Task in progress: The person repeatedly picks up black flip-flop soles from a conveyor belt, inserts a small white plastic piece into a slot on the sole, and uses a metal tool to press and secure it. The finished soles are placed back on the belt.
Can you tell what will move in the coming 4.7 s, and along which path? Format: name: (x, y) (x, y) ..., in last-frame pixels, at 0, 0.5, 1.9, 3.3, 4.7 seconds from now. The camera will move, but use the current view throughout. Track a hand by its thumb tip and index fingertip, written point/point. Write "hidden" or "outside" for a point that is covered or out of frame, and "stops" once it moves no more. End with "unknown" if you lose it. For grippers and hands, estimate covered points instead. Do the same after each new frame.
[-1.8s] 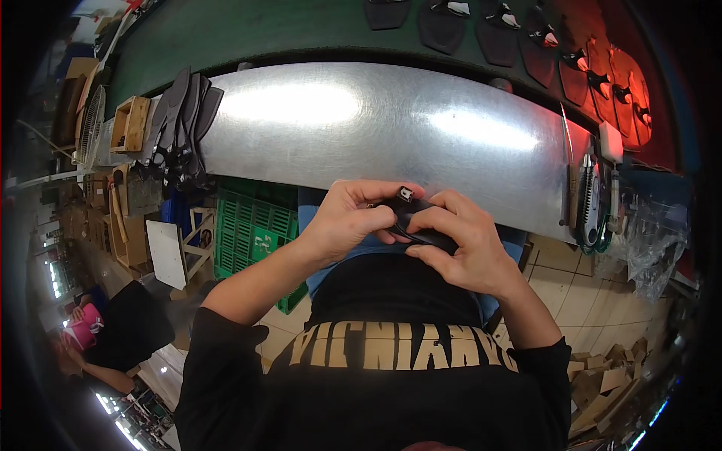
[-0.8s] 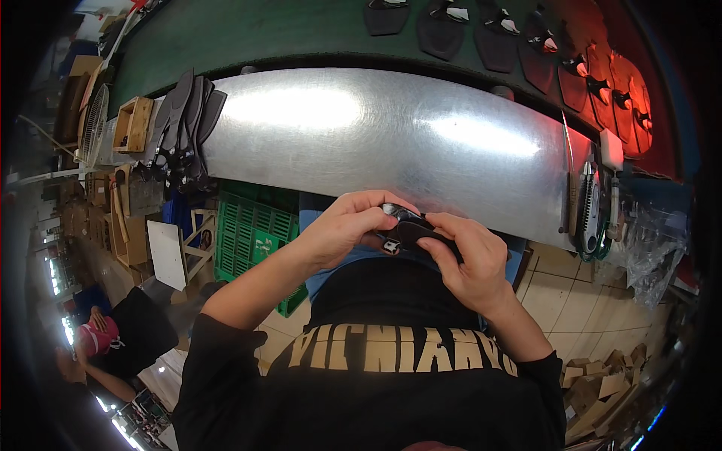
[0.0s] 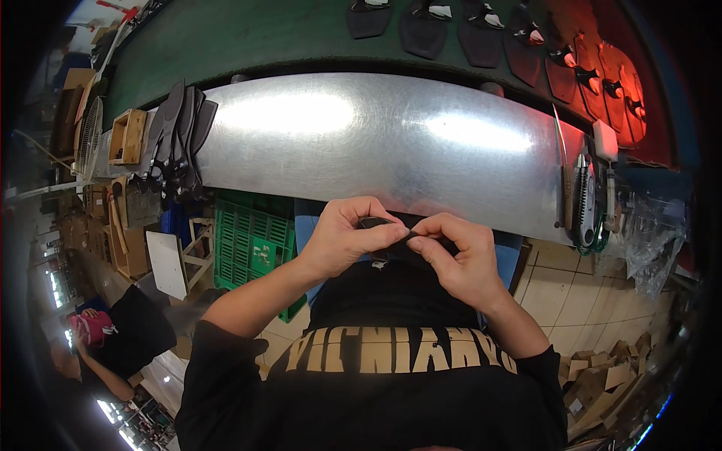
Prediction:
black sole with heel: (404, 240) (417, 189) (431, 135) (408, 145) (349, 94)
metal tool with wooden handle: (564, 169) (564, 169) (415, 178) (367, 240) (399, 193)
left hand: (399, 230)/(398, 229) (337, 203)/(361, 184) (366, 147)/(385, 165) (269, 134)/(350, 144) (317, 115)/(381, 124)
right hand: (416, 243)/(420, 235) (560, 143)/(575, 123) (428, 202)/(420, 170) (398, 240)/(388, 232) (408, 218)/(403, 200)

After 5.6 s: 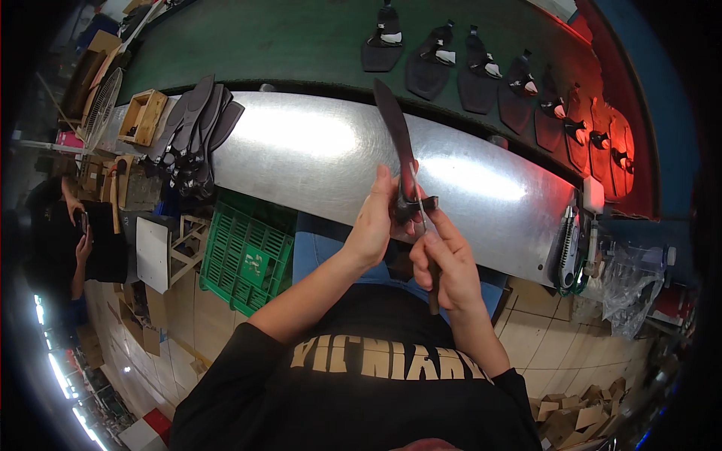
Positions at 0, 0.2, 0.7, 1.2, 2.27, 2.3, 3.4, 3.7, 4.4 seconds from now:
black sole with heel: (400, 147) (407, 148) (358, 165) (362, 147) (424, 215) (425, 222) (443, 200) (415, 151) (409, 152)
metal tool with wooden handle: (426, 231) (432, 232) (424, 241) (427, 234) (386, 262) (385, 262) (397, 233) (389, 228) (395, 233)
left hand: (389, 172)/(422, 178) (400, 183)/(422, 186) (412, 227)/(410, 177) (409, 224)/(408, 179) (344, 182)/(369, 211) (338, 179)/(367, 214) (334, 175)/(365, 205) (342, 177)/(388, 197) (356, 182)/(380, 195)
right hand: (430, 235)/(419, 206) (438, 232)/(422, 208) (430, 240)/(424, 199) (431, 230)/(417, 210) (389, 268)/(387, 218) (387, 268)/(385, 218) (401, 243)/(392, 238) (396, 237)/(398, 194) (402, 239)/(392, 214)

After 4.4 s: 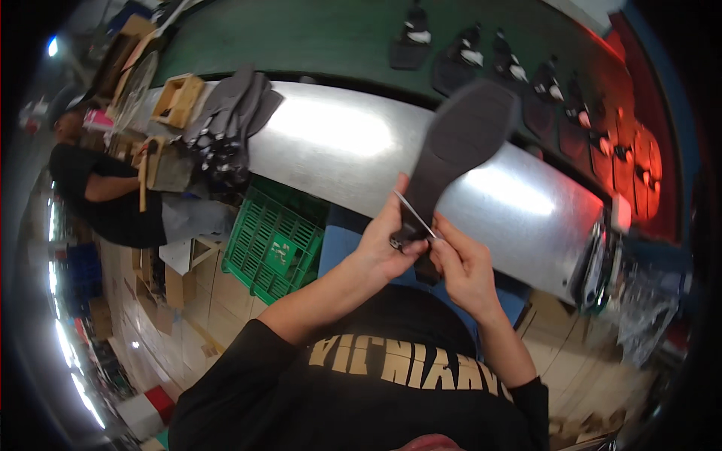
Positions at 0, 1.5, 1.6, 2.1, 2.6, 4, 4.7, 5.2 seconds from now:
black sole with heel: (451, 156) (229, 91) stops
black sole: (410, 45) (410, 45) (419, 40) (455, 42) (510, 215) (459, 249) (465, 257) (465, 266)
black and white heel piece: (416, 36) (416, 36) (422, 38) (450, 16) (434, 196) (428, 226) (437, 236) (440, 254)
metal tool with wooden handle: (432, 235) (581, 240) stops
left hand: (398, 179)/(421, 195) (406, 45)/(396, 37) (408, 51)/(399, 44) (425, 45)/(422, 29) (417, 212)/(429, 189) (424, 238)/(439, 212) (420, 258)/(435, 229) (406, 263)/(434, 245)
right hand: (439, 241)/(431, 215) (535, 237)/(548, 207) (525, 234)/(535, 207) (530, 217)/(529, 208) (493, 253)/(520, 230) (461, 277)/(467, 242) (461, 278)/(463, 242) (456, 282)/(459, 245)

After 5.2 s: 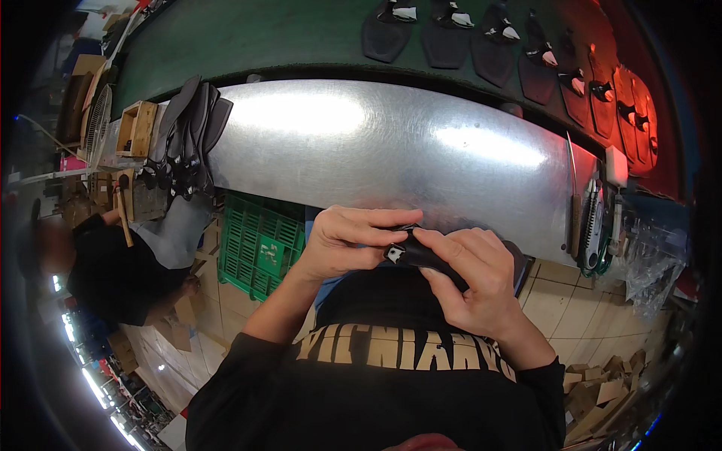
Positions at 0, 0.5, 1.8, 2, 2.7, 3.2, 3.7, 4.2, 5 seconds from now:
black sole: (434, 257) (443, 241) (434, 249) (423, 246) (409, 244) (413, 251) (408, 253) (390, 160) (419, 162)
black and white heel piece: (400, 253) (417, 228) (411, 226) (405, 226) (376, 245) (376, 250) (374, 253) (347, 218) (383, 212)
metal tool with wooden handle: (573, 194) (573, 194) (573, 194) (573, 194) (573, 194) (573, 194) (573, 194) (575, 166) (412, 227)
left hand: (378, 257)/(401, 236) (397, 237)/(419, 205) (394, 231)/(418, 208) (390, 234)/(416, 212) (372, 228)/(395, 218) (384, 237)/(396, 231) (391, 249)/(388, 244) (338, 198)/(358, 182) (373, 175)/(385, 193)
right hand: (433, 270)/(426, 233) (438, 252)/(437, 219) (420, 265)/(424, 251) (416, 266)/(420, 254) (405, 243)/(416, 240) (406, 252)/(410, 240) (411, 256)/(417, 252) (571, 190)/(582, 172) (418, 232)/(423, 191)

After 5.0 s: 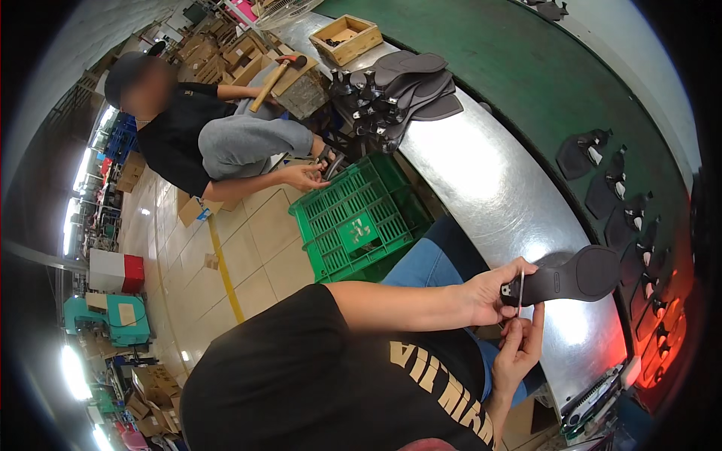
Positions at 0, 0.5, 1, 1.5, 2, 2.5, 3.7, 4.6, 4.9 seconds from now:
black sole: (561, 280) (574, 283) (569, 282) (565, 303) (554, 251) (556, 258) (541, 260) (522, 261) (524, 274)
black and white heel piece: (511, 291) (517, 282) (514, 279) (520, 284) (517, 295) (511, 298) (516, 307) (478, 289) (479, 287)
metal tool with wooden handle: (518, 316) (513, 319) (546, 326) (522, 313) (534, 309) (520, 324) (543, 324) (502, 311) (505, 317)
left hand: (532, 264)/(525, 280) (527, 230)/(538, 273) (515, 223)/(534, 273) (522, 216)/(541, 277) (533, 226)/(543, 267) (540, 226)/(545, 286) (512, 280)/(523, 291) (492, 263)/(498, 272) (499, 254)/(504, 275)
right hand: (518, 322)/(541, 298) (517, 319)/(535, 291) (550, 326)/(541, 306) (517, 324)/(511, 318) (533, 316)/(527, 310) (520, 330)/(513, 330) (524, 312)/(532, 298) (502, 317)/(510, 289) (510, 318)/(503, 294)

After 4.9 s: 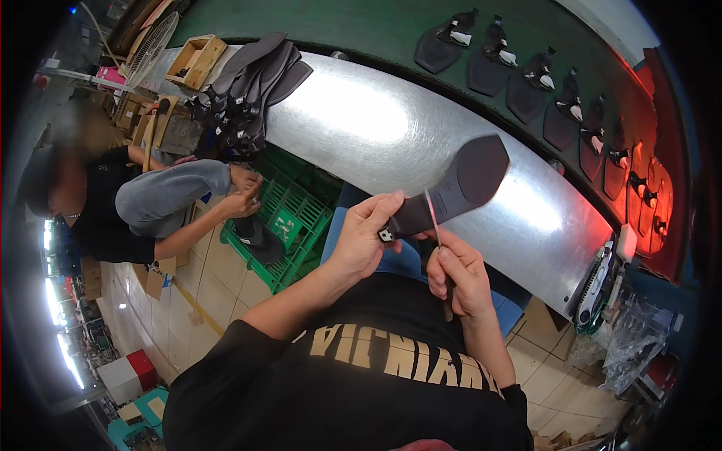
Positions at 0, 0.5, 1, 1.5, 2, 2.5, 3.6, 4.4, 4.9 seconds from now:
black sole: (449, 194) (459, 194) (487, 191) (502, 175) (232, 50) (242, 66) stops
black sole: (443, 44) (443, 44) (443, 44) (443, 44) (443, 44) (443, 44) (442, 35) (517, 230) (460, 245)
black and white heel piece: (389, 232) (397, 224) (405, 221) (418, 214) (210, 83) hidden hidden hidden hidden
black and white heel piece: (456, 35) (456, 35) (456, 35) (456, 35) (456, 35) (456, 35) (445, 41) (449, 214) (425, 215)
metal tool with wooden handle: (440, 248) (416, 251) (435, 235) (440, 228) (483, 217) (575, 225) (578, 225) (580, 234) (581, 242)
left hand: (393, 190)/(413, 208) (362, 168)/(408, 202) (365, 153)/(423, 197) (388, 147)/(429, 190) (176, 81)/(201, 68) (176, 96)/(178, 103) (433, 36)/(428, 26) (429, 223)/(441, 199) (410, 214)/(421, 189)
right hand: (443, 248)/(426, 227) (419, 256)/(425, 220) (439, 242)/(430, 236) (443, 238)/(434, 238) (485, 221)/(474, 225) (576, 221)/(576, 205) (576, 229)/(577, 214) (529, 209)/(531, 177) (447, 256)/(468, 214)

